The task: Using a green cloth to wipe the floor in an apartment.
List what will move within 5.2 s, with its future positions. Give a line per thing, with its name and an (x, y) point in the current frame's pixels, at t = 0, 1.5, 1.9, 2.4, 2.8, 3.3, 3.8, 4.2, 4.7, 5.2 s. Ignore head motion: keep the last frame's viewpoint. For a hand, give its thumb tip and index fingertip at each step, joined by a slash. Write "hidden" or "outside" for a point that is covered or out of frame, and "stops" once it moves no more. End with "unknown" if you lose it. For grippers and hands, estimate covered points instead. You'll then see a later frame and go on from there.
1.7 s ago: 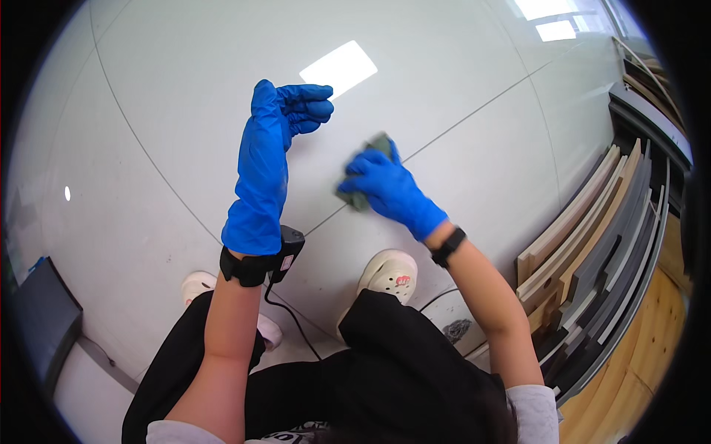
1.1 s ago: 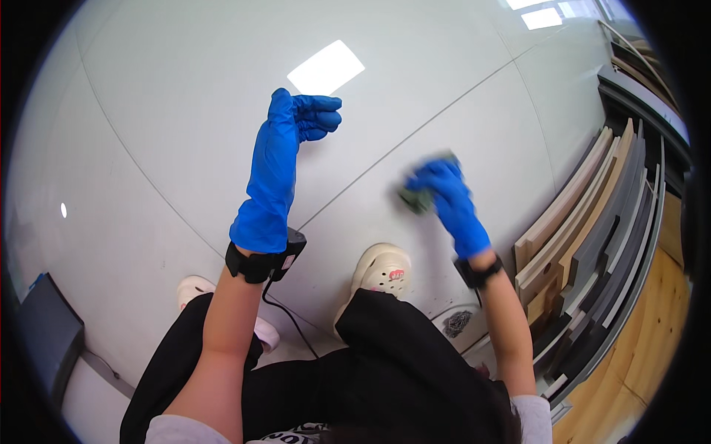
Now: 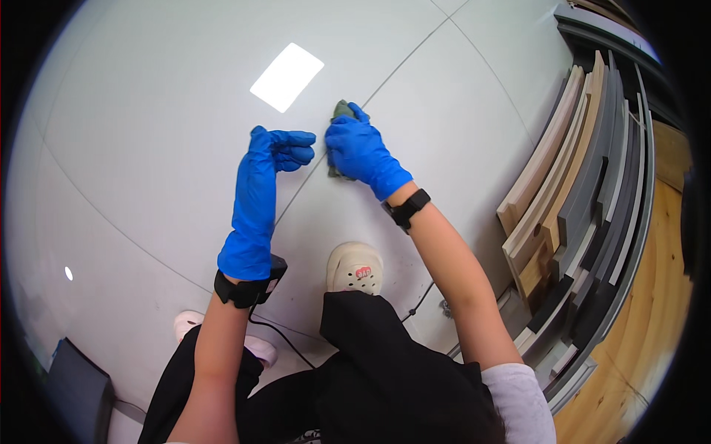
green cloth: (341, 139) (409, 177) (301, 135) (451, 250) (362, 166) (436, 204) (288, 187) (277, 152) (452, 226) (386, 87)
left hand: (260, 128)/(306, 142) (258, 119)/(305, 131) (213, 119)/(265, 122) (240, 115)/(293, 124) (186, 126)/(231, 116) (184, 119)/(229, 108) (102, 173)/(134, 139) (103, 170)/(140, 137) (220, 129)/(264, 129) (237, 114)/(271, 113)
right hand: (334, 148)/(334, 151) (420, 188)/(420, 191) (302, 145)/(304, 140) (464, 236)/(464, 242) (355, 176)/(356, 178) (435, 199)/(435, 203) (299, 230)/(302, 229) (284, 167)/(287, 165) (454, 213)/(453, 215) (377, 84)/(379, 85)

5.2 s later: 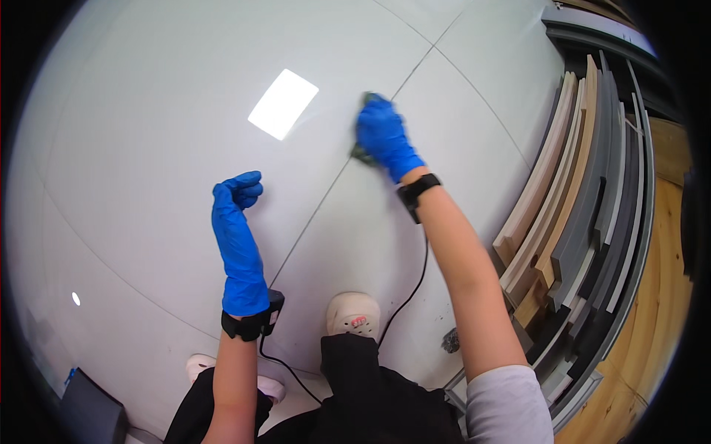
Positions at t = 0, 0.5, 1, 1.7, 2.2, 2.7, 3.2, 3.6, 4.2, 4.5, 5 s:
green cloth: (369, 131) (449, 283) (410, 147) (440, 235) (397, 66) (481, 152) (458, 252) (456, 191) (493, 153) (500, 181) (493, 185)
left hand: (219, 188)/(253, 180) (342, 192)/(352, 193) (366, 198)/(354, 180) (380, 201)/(372, 186) (376, 206)/(372, 188) (375, 204)/(373, 190) (376, 202)/(373, 190) (375, 202)/(372, 189) (373, 210)/(375, 194) (373, 208)/(373, 191) (381, 205)/(376, 191)
right hand: (359, 130)/(361, 130) (460, 269)/(459, 274) (420, 137)/(418, 142) (443, 225)/(444, 229) (396, 61)/(397, 61) (490, 140)/(483, 142) (469, 240)/(464, 245) (459, 181)/(458, 187) (498, 145)/(499, 149) (501, 175)/(505, 178) (501, 194)/(508, 179)

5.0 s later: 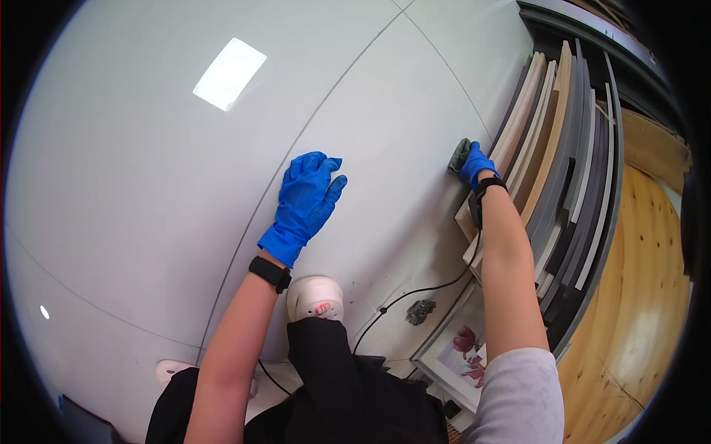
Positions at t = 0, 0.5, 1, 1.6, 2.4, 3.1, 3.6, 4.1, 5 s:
green cloth: (460, 158) (448, 190) (431, 239) (464, 149) (426, 220) (430, 81) (406, 269) (472, 69) (410, 182)
left hand: (346, 178)/(340, 162) (361, 174)/(354, 158) (350, 178)/(346, 164) (344, 178)/(340, 165) (347, 181)/(342, 165) stops
right hand: (468, 167)/(475, 152) (472, 181)/(466, 184) (442, 235)/(444, 230) (465, 142)/(462, 140) (439, 205)/(432, 210) (433, 77)/(428, 73) (411, 260)/(405, 250) (482, 67)/(473, 61) (412, 190)/(418, 165)

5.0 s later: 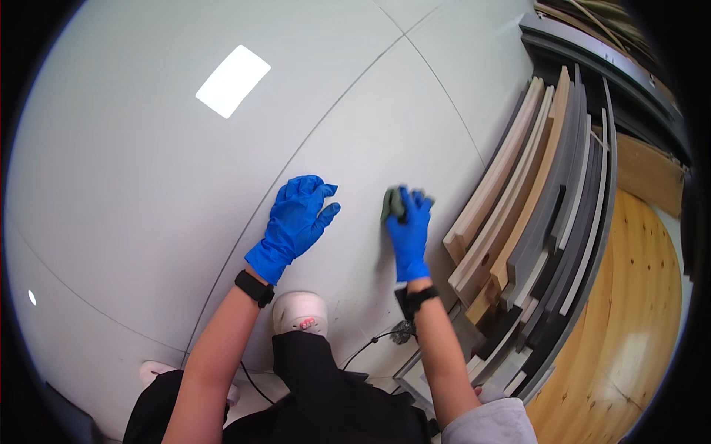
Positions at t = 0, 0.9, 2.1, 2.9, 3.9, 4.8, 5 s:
green cloth: (396, 205) (380, 230) (388, 289) (456, 166) (422, 245) (393, 255) (395, 285)
right hand: (396, 213)/(404, 190) (383, 229)/(380, 219) (398, 284)/(397, 278) (457, 166)/(460, 160) (438, 243)/(436, 234) (392, 268)/(400, 244) (400, 292)/(407, 269)

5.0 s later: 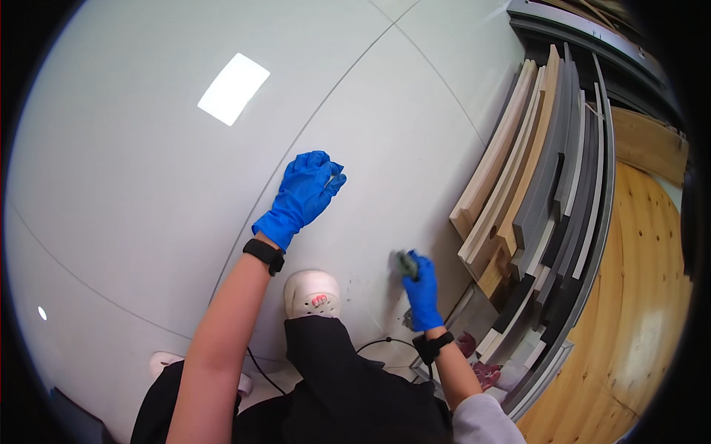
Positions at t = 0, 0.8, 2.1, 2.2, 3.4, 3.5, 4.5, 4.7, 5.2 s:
green cloth: (407, 264) (458, 145) (390, 282) (391, 302) (393, 286) (393, 288) (388, 281) stops
left hand: (343, 180)/(336, 172) (337, 184)/(333, 175) (345, 182)/(337, 175) (347, 181)/(339, 175) (335, 189)/(336, 170) (333, 189)/(334, 170) (327, 179)/(324, 162) (332, 177)/(331, 158) (295, 293)/(303, 287)
right hand: (413, 271)/(418, 247) (466, 145)/(461, 146) (395, 273)/(393, 269) (401, 295)/(398, 290) (390, 285)/(391, 278) (389, 285)/(390, 277) (385, 271)/(388, 268) (389, 268)/(393, 263) (383, 291)/(398, 270)

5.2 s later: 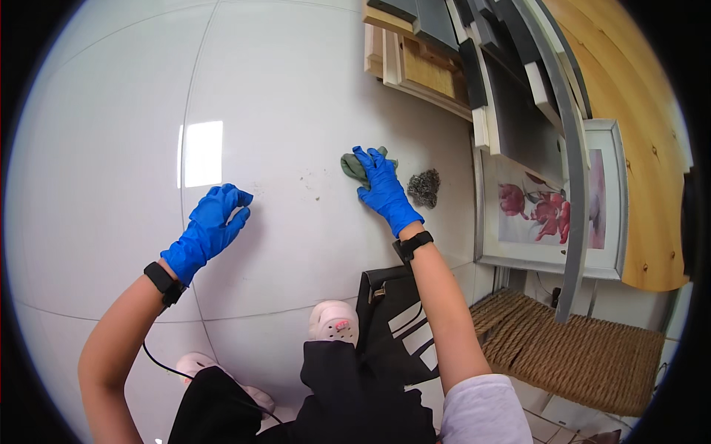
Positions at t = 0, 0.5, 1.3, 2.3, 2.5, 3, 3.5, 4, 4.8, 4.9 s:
green cloth: (362, 165) (415, 170) (430, 183) (481, 157) (470, 150) (436, 128) (385, 101) (394, 133) (381, 221) (392, 227)
left hand: (244, 210)/(248, 199) (335, 261)/(350, 251) (413, 318)/(444, 292) (340, 234)/(345, 202) (335, 234)/(341, 205) (339, 234)/(344, 203) (339, 232)/(344, 199) (339, 230)/(343, 196) unknown
right hand: (366, 183)/(359, 151) (428, 177)/(428, 160) (445, 178)/(454, 165) (476, 161)/(480, 152) (469, 143)/(471, 132) (446, 126)/(449, 119) (393, 113)/(389, 98) (409, 146)/(394, 122) (396, 225)/(374, 209) (407, 224)/(392, 211)

